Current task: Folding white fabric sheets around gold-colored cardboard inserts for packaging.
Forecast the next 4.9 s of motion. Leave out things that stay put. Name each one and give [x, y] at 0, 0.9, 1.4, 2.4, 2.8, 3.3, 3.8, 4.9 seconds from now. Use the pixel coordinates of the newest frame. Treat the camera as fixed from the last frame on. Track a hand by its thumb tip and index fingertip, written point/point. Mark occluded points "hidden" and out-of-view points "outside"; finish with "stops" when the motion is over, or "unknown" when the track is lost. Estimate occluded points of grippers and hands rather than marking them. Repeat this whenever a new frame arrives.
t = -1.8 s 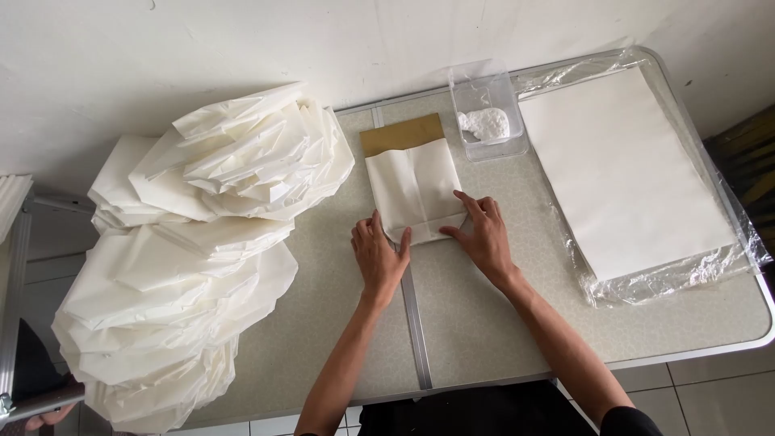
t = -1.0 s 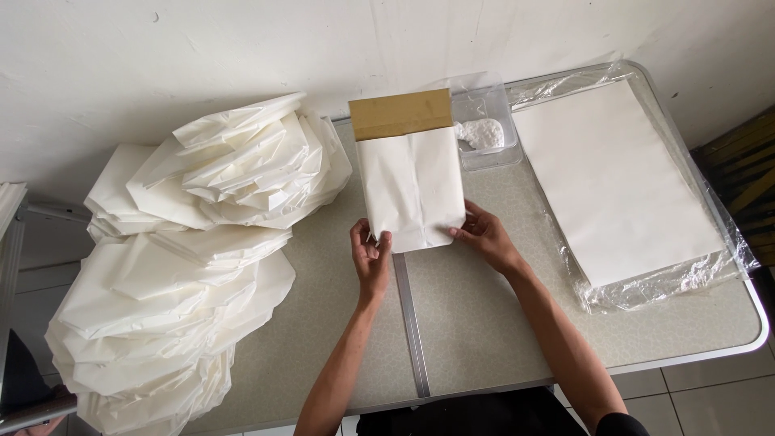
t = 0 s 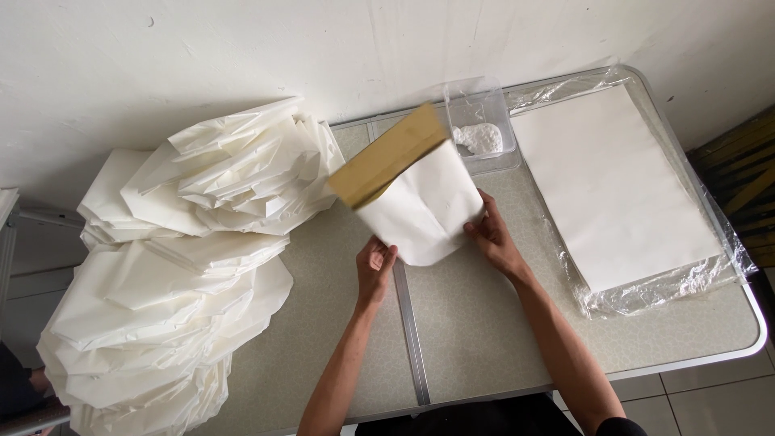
gold cardboard insert: [387, 155] [361, 208] [358, 213] [372, 221] [372, 223] [382, 231] [425, 228] [437, 271]
folded white paper sleeve: [424, 206] [433, 223] [427, 229] [440, 219] [441, 218] [451, 214] [575, 184] [174, 64]
left hand: [398, 247]/[393, 230] [389, 235]/[381, 233] [372, 232]/[376, 232] [375, 231]/[375, 234] [374, 233]/[376, 237] [366, 230]/[361, 235] [378, 230]/[356, 219] [396, 233]/[382, 225]
right hand: [467, 224]/[470, 192] [504, 204]/[485, 188] [460, 235]/[457, 213] [494, 200]/[503, 180] [492, 196]/[497, 179] [504, 193]/[505, 185] [645, 166]/[651, 158] [169, 23]/[136, 10]

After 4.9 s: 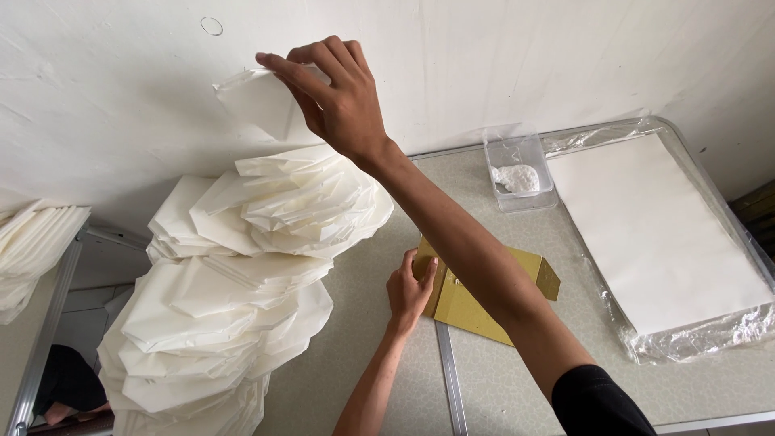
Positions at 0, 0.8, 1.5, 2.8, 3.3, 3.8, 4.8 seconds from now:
gold cardboard insert: [475, 303] [489, 272] [501, 272] [505, 272] [494, 287] [493, 249] [483, 260]
folded white paper sleeve: [266, 101] [306, 154] stops
white paper sheet: [654, 230] [654, 230] [667, 236] [586, 242] [518, 305] stops
left hand: [436, 262]/[420, 254] [431, 258]/[421, 254] [430, 259]/[419, 254] [432, 227]/[426, 224] [378, 229]/[419, 232] [428, 250]/[422, 231] [433, 265]/[419, 246]
right hand: [281, 66]/[263, 56] [525, 190]/[519, 176] [604, 224]/[605, 218] [529, 239]/[502, 246] [504, 266]/[491, 253] [524, 241]/[522, 225] [503, 254]/[506, 239]

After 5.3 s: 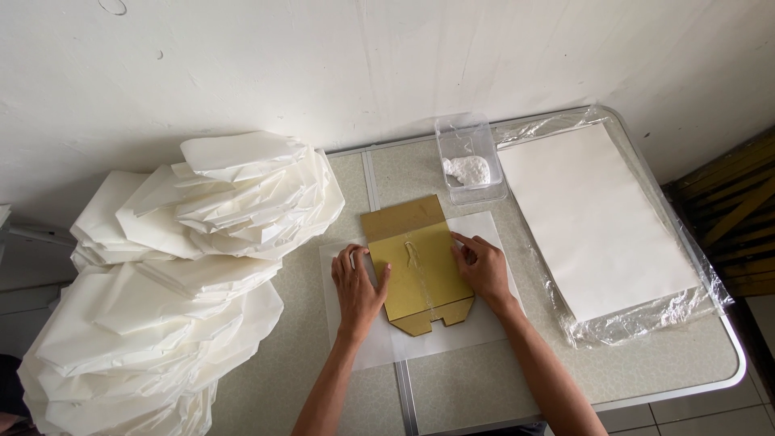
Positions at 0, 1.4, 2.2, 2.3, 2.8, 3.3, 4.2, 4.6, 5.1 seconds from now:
gold cardboard insert: [418, 264] [418, 285] [401, 279] stops
white paper sheet: [424, 339] [424, 339] [424, 339] [424, 339] [476, 333] [435, 296] [431, 302] stops
left hand: [388, 266]/[370, 252] [387, 266]/[365, 244] [387, 267]/[365, 245] [386, 267]/[364, 245] [386, 263]/[365, 244] [379, 261]/[367, 247] [387, 304]/[367, 244] stops
right hand: [456, 249]/[453, 234] [453, 247]/[448, 237] [478, 245]/[479, 221] [489, 242]/[502, 227] [470, 249]/[473, 221] [426, 267]/[419, 243] [414, 280]/[409, 245] [405, 289]/[407, 243] [405, 287]/[410, 240]

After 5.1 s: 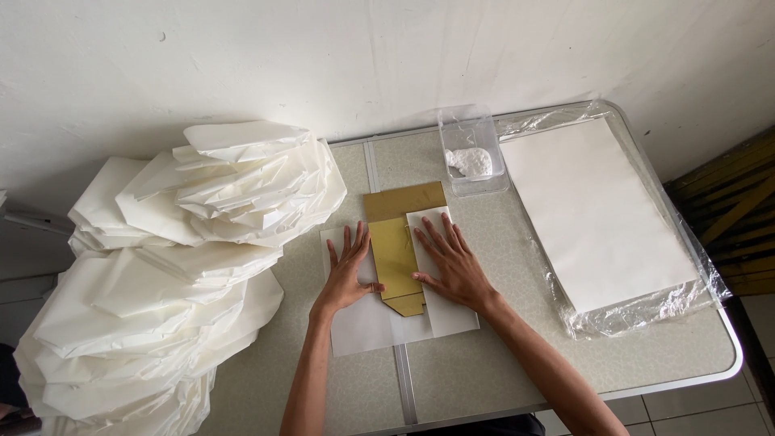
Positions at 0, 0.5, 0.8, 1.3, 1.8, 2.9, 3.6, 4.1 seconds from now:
white paper sheet: [431, 285] [431, 286] [433, 288] [436, 289] [436, 290] [436, 266] [435, 281] [435, 281]
left hand: [390, 291]/[369, 231] [390, 289]/[371, 231] [393, 296]/[369, 231] [405, 295]/[379, 223] [442, 218]/[454, 219] [428, 281]/[422, 250] [422, 277]/[422, 247] [424, 276]/[422, 249]
right hand: [407, 276]/[412, 230] [408, 280]/[409, 229] [411, 291]/[410, 235] [410, 296]/[411, 235] [412, 287]/[413, 239] [431, 293]/[425, 269] [451, 191]/[465, 167] [462, 182]/[442, 186]

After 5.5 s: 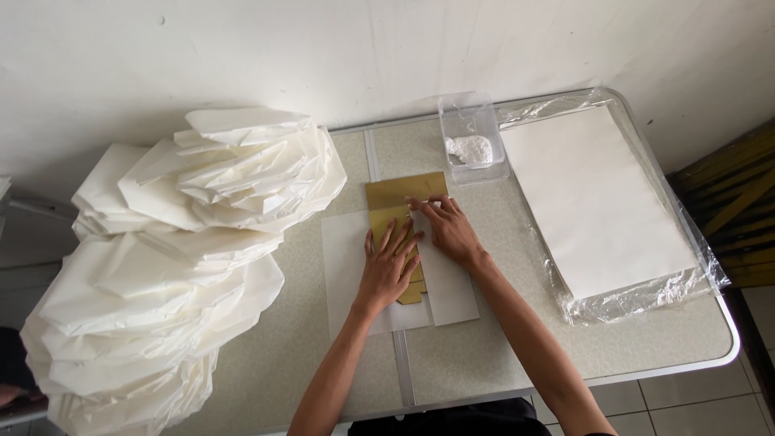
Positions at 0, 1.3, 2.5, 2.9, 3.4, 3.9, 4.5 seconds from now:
white paper sheet: [436, 269] [436, 269] [433, 262] [430, 249] stops
left hand: [419, 256]/[424, 234] [421, 257]/[424, 235] [425, 259]/[423, 234] [423, 242]/[417, 217] [419, 233]/[416, 208] [427, 246]/[415, 204] [425, 243]/[407, 209]
right hand: [431, 211]/[408, 205] [434, 213]/[405, 203] [448, 207]/[436, 193] [437, 261]/[431, 253] [432, 293]/[430, 284] [451, 260]/[441, 248] [424, 247]/[418, 213]

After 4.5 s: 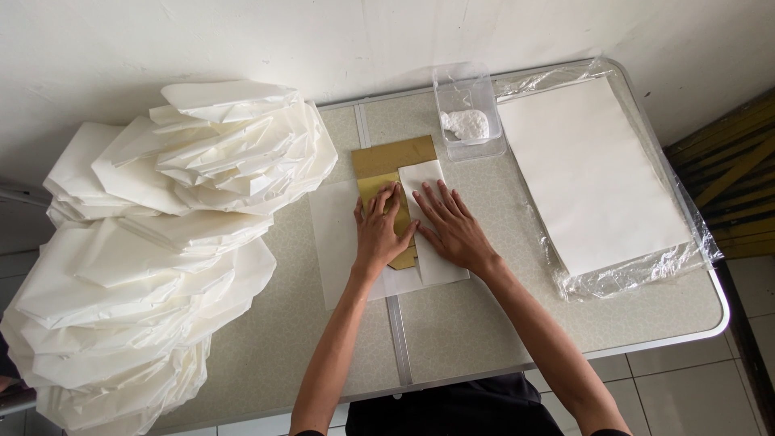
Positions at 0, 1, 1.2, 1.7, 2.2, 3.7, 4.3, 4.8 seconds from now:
left hand: [419, 223]/[400, 188] [411, 217]/[414, 195] [412, 217]/[413, 193] [429, 190]/[438, 173] [430, 187]/[438, 175] [415, 234]/[410, 206] [419, 239]/[406, 207] [420, 240]/[406, 206]
right hand: [418, 227]/[411, 192] [431, 204]/[441, 160] [428, 203]/[434, 164] [428, 205]/[441, 165] [437, 229]/[456, 192] [453, 146]/[466, 130] [424, 212]/[410, 212] [425, 217]/[408, 209]

